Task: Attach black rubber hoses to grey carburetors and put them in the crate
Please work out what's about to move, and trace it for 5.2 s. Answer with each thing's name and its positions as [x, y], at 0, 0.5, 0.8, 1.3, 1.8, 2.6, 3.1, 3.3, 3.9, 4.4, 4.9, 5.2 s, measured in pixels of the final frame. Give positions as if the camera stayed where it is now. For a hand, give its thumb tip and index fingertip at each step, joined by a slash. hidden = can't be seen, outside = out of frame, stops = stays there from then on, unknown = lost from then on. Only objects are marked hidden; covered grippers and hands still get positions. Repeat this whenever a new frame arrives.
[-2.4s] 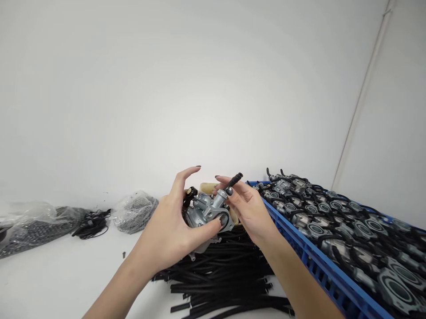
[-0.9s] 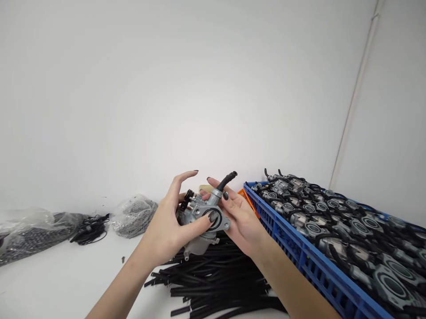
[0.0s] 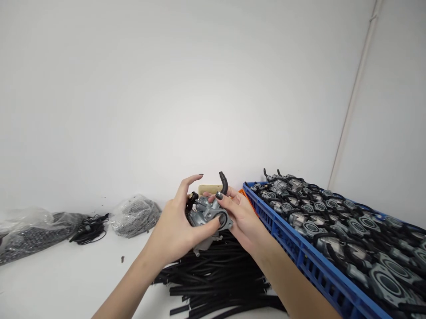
grey carburetor: [206, 220] [204, 221] [207, 220] [209, 222] [206, 226] [206, 218] [203, 217] [213, 225] [192, 192] [106, 180] [143, 183] [173, 189]
black rubber hose: hidden hidden hidden hidden hidden hidden hidden hidden hidden hidden [236, 170] [246, 177]
left hand: [214, 215]/[203, 178] [211, 213]/[199, 176] [212, 213]/[201, 178] [213, 213]/[204, 180] [211, 210]/[202, 179] [213, 214]/[199, 176] [211, 206]/[199, 176] [205, 216]/[211, 187] [177, 181]/[194, 180] [75, 168]/[111, 162] [130, 169]/[143, 170] [168, 177]/[172, 179]
right hand: [216, 195]/[214, 193] [218, 193]/[210, 189] [220, 194]/[212, 194] [223, 192]/[212, 194] [229, 185]/[219, 179] [226, 190]/[222, 183] [217, 198]/[209, 183] [216, 200]/[212, 189] [227, 183]/[222, 178] [212, 234]/[212, 236] [226, 182]/[225, 177] [239, 177]/[239, 174]

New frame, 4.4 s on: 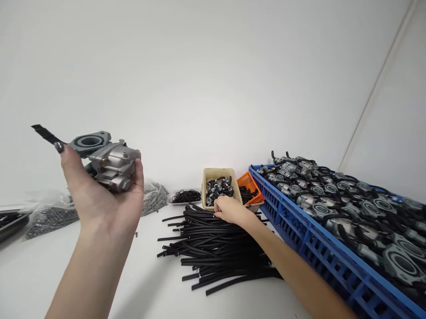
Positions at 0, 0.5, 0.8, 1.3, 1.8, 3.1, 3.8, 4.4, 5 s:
grey carburetor: [103, 159] [144, 163] [176, 170] [188, 171] [186, 170] [201, 176] [205, 195] [202, 181] [188, 176]
black rubber hose: hidden [243, 149] [255, 156] [257, 172] [258, 172] [216, 160] [193, 165] [185, 187] [201, 181]
left hand: [65, 145]/[107, 141] [127, 148]/[143, 150] [170, 158]/[175, 160] [191, 160]/[180, 158] [190, 159]/[179, 157] [203, 166]/[194, 158] [185, 165]/[207, 176] [190, 163]/[201, 169] [194, 166]/[180, 156]
right hand: [218, 214]/[218, 215] [233, 163]/[232, 158] [248, 156]/[247, 153] [219, 174]/[217, 172] [217, 175]/[218, 179] [215, 179]/[213, 162] [211, 220]/[209, 162] [215, 187]/[213, 162] [217, 190]/[209, 190]

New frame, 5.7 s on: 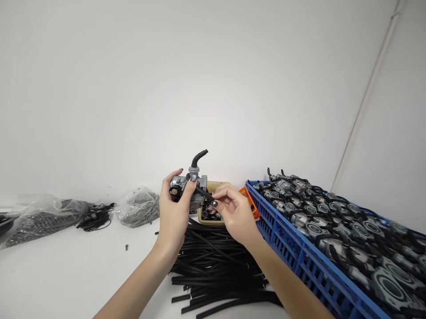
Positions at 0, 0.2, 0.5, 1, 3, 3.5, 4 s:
grey carburetor: [190, 190] [192, 190] [192, 191] [200, 193] [304, 134] [303, 179] [305, 179]
left hand: [196, 179]/[183, 170] [196, 180]/[185, 172] [195, 180]/[186, 174] [201, 181]/[194, 176] unknown
right hand: [214, 200]/[215, 201] [214, 200]/[216, 204] [213, 203]/[214, 207] [206, 201]/[209, 182] [302, 140]/[315, 128] [306, 177]/[307, 175] [321, 151]/[324, 149]

